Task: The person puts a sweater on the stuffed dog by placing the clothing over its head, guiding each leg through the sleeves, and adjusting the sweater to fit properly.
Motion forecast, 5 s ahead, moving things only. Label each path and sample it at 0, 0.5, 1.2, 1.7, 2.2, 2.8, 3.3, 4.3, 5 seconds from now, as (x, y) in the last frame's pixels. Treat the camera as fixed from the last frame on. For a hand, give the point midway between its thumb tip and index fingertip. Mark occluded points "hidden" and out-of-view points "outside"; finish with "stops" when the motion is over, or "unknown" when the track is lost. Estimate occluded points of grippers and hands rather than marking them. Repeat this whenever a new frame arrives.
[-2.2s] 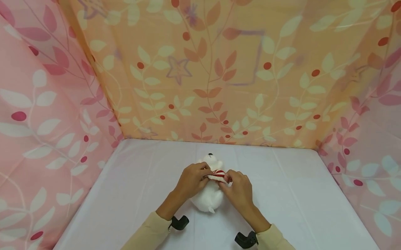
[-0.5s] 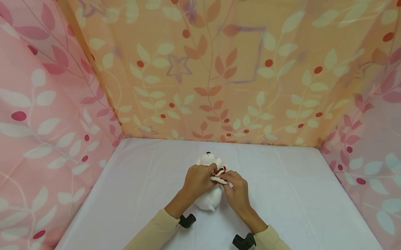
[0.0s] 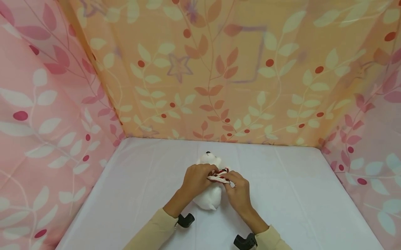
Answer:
red and white striped sweater: (221, 176) (218, 175) (220, 176) (219, 177) (220, 180) (216, 183) stops
left hand: (217, 177) (213, 175) (211, 178) (211, 186) (212, 188) (212, 189) (209, 180) (203, 180) (205, 181)

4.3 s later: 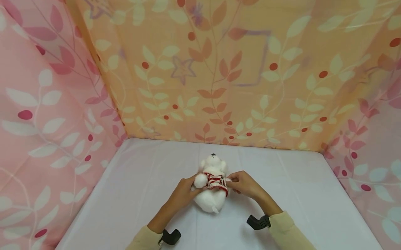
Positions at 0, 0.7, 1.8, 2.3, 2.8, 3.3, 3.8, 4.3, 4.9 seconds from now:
white stuffed dog: (212, 185) (214, 185) (218, 182) (220, 183) (218, 181) (218, 182) (218, 181) (220, 182) (222, 181)
red and white striped sweater: (216, 183) (218, 182) (221, 179) (223, 179) (220, 176) (220, 175) (220, 175) (222, 175) (224, 174)
left hand: (204, 182) (206, 184) (205, 175) (208, 176) (206, 169) (206, 171) (203, 184) (210, 191) (213, 189)
right hand: (225, 186) (224, 188) (238, 176) (228, 172) (229, 170) (229, 171) (236, 186) stops

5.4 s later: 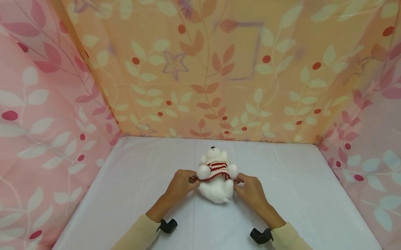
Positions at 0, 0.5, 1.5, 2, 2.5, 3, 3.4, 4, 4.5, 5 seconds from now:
red and white striped sweater: (217, 170) (218, 172) (219, 171) (218, 172) (223, 171) (226, 171) (224, 170) (219, 169) stops
left hand: (198, 183) (186, 180) (202, 174) (203, 175) (207, 168) (211, 167) (208, 163) (206, 166) (203, 181) (203, 184)
right hand: (234, 185) (245, 183) (234, 173) (229, 172) (234, 168) (229, 164) (228, 164) (227, 161) (234, 184) (234, 189)

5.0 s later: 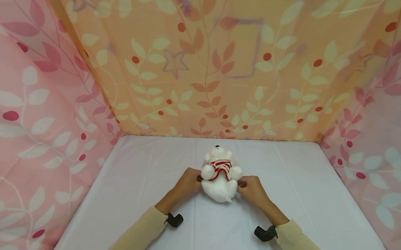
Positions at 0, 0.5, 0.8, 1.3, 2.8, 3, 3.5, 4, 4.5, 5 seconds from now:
red and white striped sweater: (221, 169) (220, 171) (220, 170) (220, 170) (208, 167) (207, 167) (208, 169) (221, 162) (218, 162) (218, 163)
left hand: (203, 182) (196, 181) (203, 175) (209, 170) (208, 164) (216, 166) (223, 172) (224, 173) (210, 173) (210, 175)
right hand: (235, 188) (241, 186) (238, 181) (227, 168) (233, 172) (233, 169) (230, 169) (230, 169) (225, 171) (223, 172)

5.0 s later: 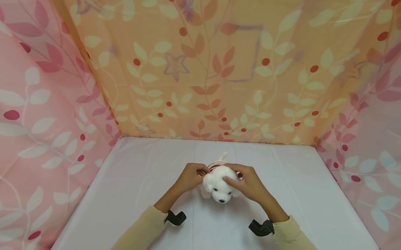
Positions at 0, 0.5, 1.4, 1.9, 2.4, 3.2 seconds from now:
left hand: (209, 177) (207, 172) (207, 168) (204, 184) (210, 191) (207, 193)
right hand: (222, 173) (222, 175) (229, 168) (236, 182) (230, 189) (231, 192)

